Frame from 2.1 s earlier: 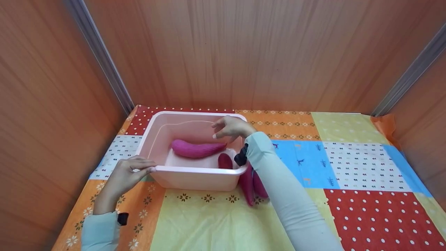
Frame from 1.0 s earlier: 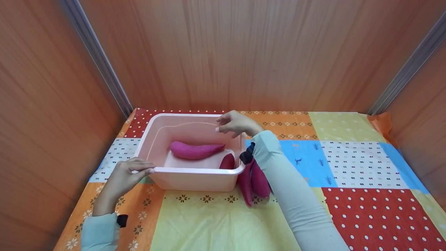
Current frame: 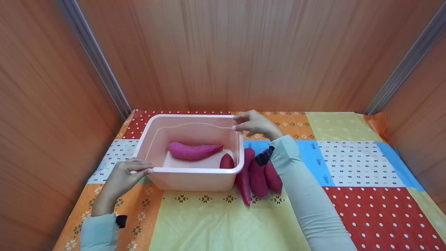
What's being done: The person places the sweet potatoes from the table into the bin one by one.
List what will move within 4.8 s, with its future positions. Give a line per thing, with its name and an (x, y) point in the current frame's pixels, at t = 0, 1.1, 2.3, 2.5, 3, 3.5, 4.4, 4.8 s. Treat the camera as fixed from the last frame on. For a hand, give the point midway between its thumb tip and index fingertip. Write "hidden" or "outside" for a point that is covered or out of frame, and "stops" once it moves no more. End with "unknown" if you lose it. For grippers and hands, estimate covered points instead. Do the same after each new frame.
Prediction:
right hand: (229, 125) (261, 144) (270, 168) stops

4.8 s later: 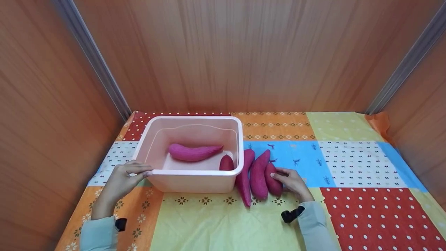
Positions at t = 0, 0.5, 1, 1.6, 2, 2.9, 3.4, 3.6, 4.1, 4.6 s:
short dark red sweet potato: (274, 179) (275, 178) (277, 175) (275, 166) (272, 160) (267, 147) (263, 142) (261, 140) (257, 136) (249, 131)
right hand: (269, 171) (273, 170) (275, 167) (272, 157) (268, 151) (262, 139) (258, 133) (256, 132) (251, 127) (243, 123)

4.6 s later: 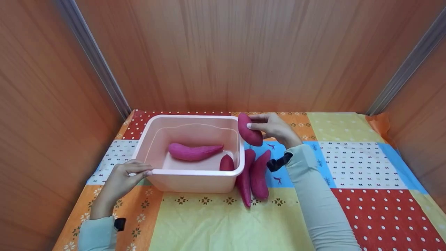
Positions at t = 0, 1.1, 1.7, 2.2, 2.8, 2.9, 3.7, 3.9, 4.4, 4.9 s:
short dark red sweet potato: (249, 130) (233, 129) (227, 128) (224, 128) (219, 130) (218, 131) (213, 139) (212, 140) (210, 144) (201, 167)
right hand: (243, 123) (226, 121) (220, 122) (216, 122) (211, 124) (210, 124) (203, 134) (203, 136) stops

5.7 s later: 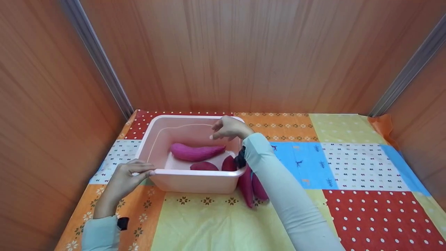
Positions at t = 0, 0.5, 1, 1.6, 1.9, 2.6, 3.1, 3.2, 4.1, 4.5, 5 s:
right hand: (207, 135) (209, 132) (216, 128) (226, 127) (230, 129) (243, 135) (252, 145) (253, 147) (263, 162) (263, 164) (262, 169)

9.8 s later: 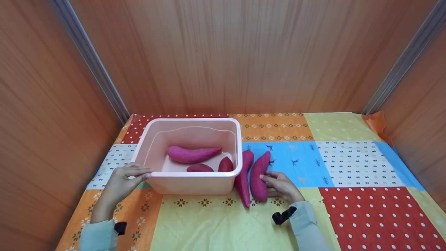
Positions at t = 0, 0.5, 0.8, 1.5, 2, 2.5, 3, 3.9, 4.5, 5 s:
long thick magenta sweet potato: (259, 177) (259, 177) (260, 176) (261, 170) (261, 165) (260, 159) (260, 153) (257, 140) (250, 134) (242, 131)
right hand: (259, 174) (260, 174) (261, 173) (261, 168) (261, 163) (260, 156) (260, 151) (257, 139) (250, 134) (242, 132)

